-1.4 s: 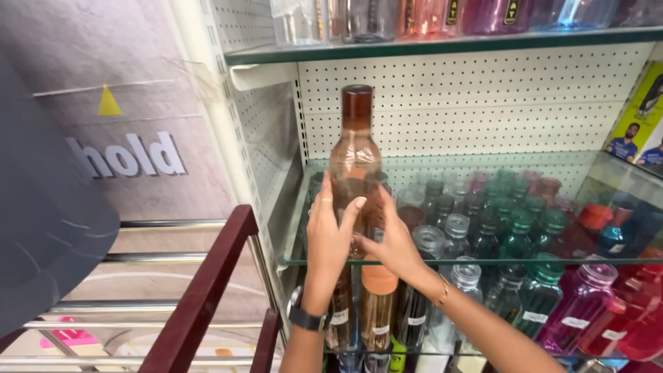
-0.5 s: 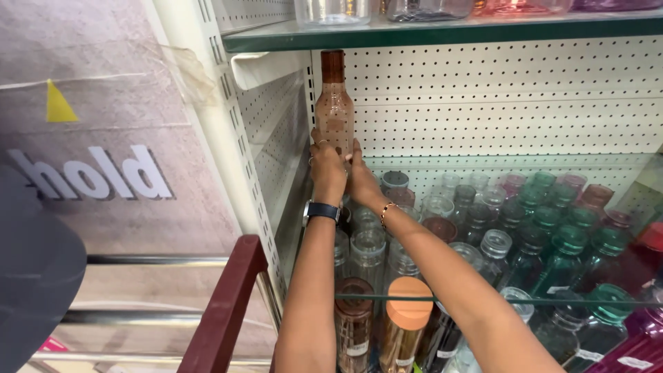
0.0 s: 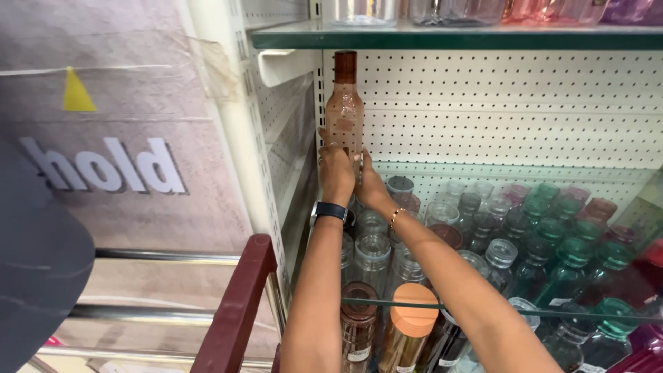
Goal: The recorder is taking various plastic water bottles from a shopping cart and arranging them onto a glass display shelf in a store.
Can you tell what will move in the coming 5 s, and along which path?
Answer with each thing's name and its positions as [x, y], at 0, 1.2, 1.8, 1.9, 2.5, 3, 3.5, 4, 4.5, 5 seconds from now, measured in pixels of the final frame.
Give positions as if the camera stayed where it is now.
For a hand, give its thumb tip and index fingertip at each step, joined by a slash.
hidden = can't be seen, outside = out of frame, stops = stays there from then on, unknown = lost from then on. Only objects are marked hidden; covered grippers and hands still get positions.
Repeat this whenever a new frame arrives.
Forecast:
light brown patterned bottle with rounded shoulders: [344, 120] hidden hidden hidden hidden hidden [327, 144] [327, 144] hidden hidden
tapered brown bottle: hidden outside outside outside outside outside outside [345, 207] [321, 135] [322, 126]
left hand: [354, 154]/[316, 129] outside outside outside outside outside outside [366, 261]/[301, 219] [338, 188]/[298, 172] [340, 177]/[294, 161]
right hand: [353, 181]/[369, 144] outside outside outside outside outside outside [339, 300]/[386, 226] [328, 221]/[356, 170] [328, 214]/[357, 162]

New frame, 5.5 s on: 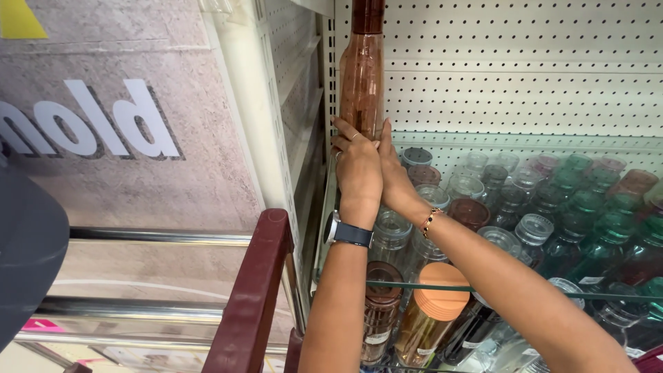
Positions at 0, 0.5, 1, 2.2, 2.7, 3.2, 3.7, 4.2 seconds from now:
tapered brown bottle: [363, 83] [374, 111] stops
square purple bottle: outside outside outside outside outside [524, 363] [437, 156] [353, 118]
left hand: [375, 138]/[329, 119] [446, 168]/[385, 129] outside outside outside outside/[460, 336] [436, 222]/[375, 158] [357, 162]/[324, 126]
right hand: [357, 169]/[394, 119] [457, 224]/[554, 160] outside outside outside outside/[566, 308] [405, 271]/[434, 197] [351, 205]/[383, 145]

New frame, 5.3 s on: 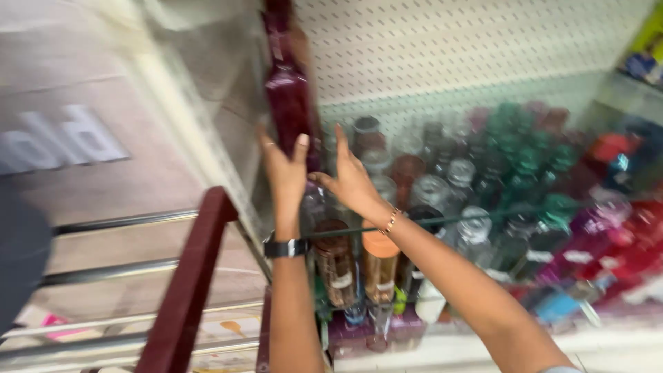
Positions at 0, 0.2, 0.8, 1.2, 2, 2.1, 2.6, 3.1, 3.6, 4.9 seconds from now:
square clear bottle with black cap: outside outside outside outside outside outside outside outside [555, 252] [325, 77]
left hand: [303, 138]/[261, 123] [361, 178]/[324, 151] outside outside outside outside outside outside [471, 309]/[412, 257] [352, 155]/[329, 123]
right hand: [316, 178]/[344, 124] [396, 214]/[428, 166] outside outside outside outside outside outside [456, 312]/[517, 236] [347, 116]/[354, 88]

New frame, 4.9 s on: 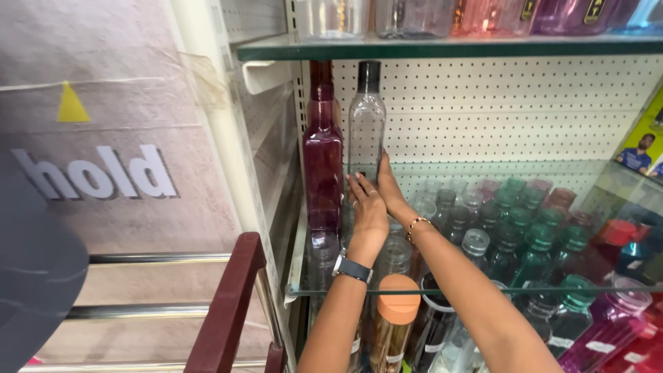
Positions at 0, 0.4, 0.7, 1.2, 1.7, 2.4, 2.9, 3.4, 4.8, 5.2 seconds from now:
square clear bottle with black cap: [366, 135] [400, 139] stops
square pale blue bottle with blue cap: outside outside outside outside outside outside [505, 359] [392, 183] [373, 162] [373, 162]
left hand: [374, 206]/[356, 175] [416, 223]/[383, 185] outside/[600, 315] outside outside outside outside/[456, 327] [385, 210]/[359, 163] [448, 265]/[444, 235] outside
right hand: [372, 170]/[380, 146] [428, 209]/[464, 172] outside/[637, 355] outside outside outside outside/[523, 368] [385, 243]/[415, 184] [456, 266]/[495, 220] outside

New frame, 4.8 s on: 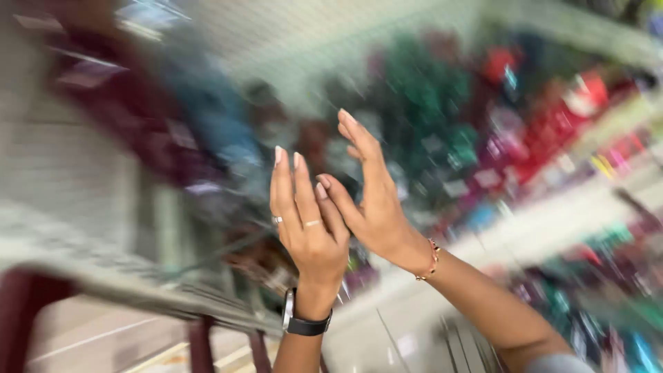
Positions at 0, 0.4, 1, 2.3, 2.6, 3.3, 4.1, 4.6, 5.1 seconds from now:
textured green bottle: [507, 320] [507, 320] [511, 319] [501, 288] [458, 285] [275, 77] [233, 9] [256, 65] [256, 65]
left hand: [318, 185]/[299, 156] [523, 298]/[519, 268] [512, 332]/[511, 302] [481, 370]/[444, 292] [439, 343]/[404, 276] [282, 139]/[240, 102] [274, 97]/[219, 55] [336, 137]/[305, 104] [531, 319]/[530, 285]
right hand: [328, 181]/[349, 117] [522, 288]/[542, 269] [512, 325]/[534, 308] [561, 202]/[554, 208] [526, 191]/[484, 169] [296, 138]/[316, 60] [259, 70]/[276, 9] [329, 134]/[354, 77] [534, 313]/[548, 286]

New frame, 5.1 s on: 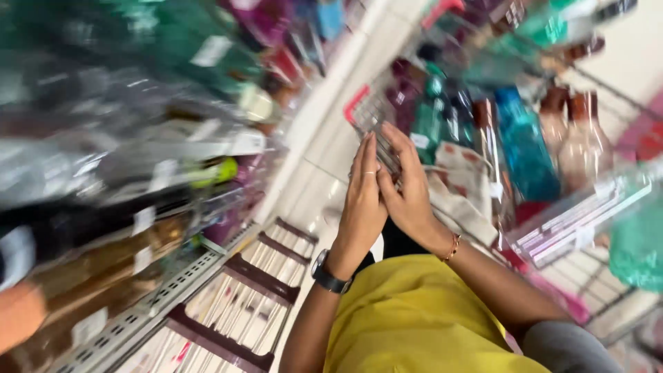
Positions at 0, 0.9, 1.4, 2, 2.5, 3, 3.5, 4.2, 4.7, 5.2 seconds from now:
tapered brown bottle with price sticker: [493, 168] [493, 168] [492, 154] [520, 123] [300, 279] outside hidden hidden outside outside
left hand: [383, 175]/[370, 136] [431, 142]/[409, 118] [468, 170]/[470, 141] [491, 182]/[459, 121] [347, 312]/[247, 262] outside unknown
right hand: [382, 169]/[387, 129] [437, 152]/[441, 133] [478, 140]/[512, 116] [509, 141]/[661, 109] [242, 301]/[233, 286] outside outside outside outside outside

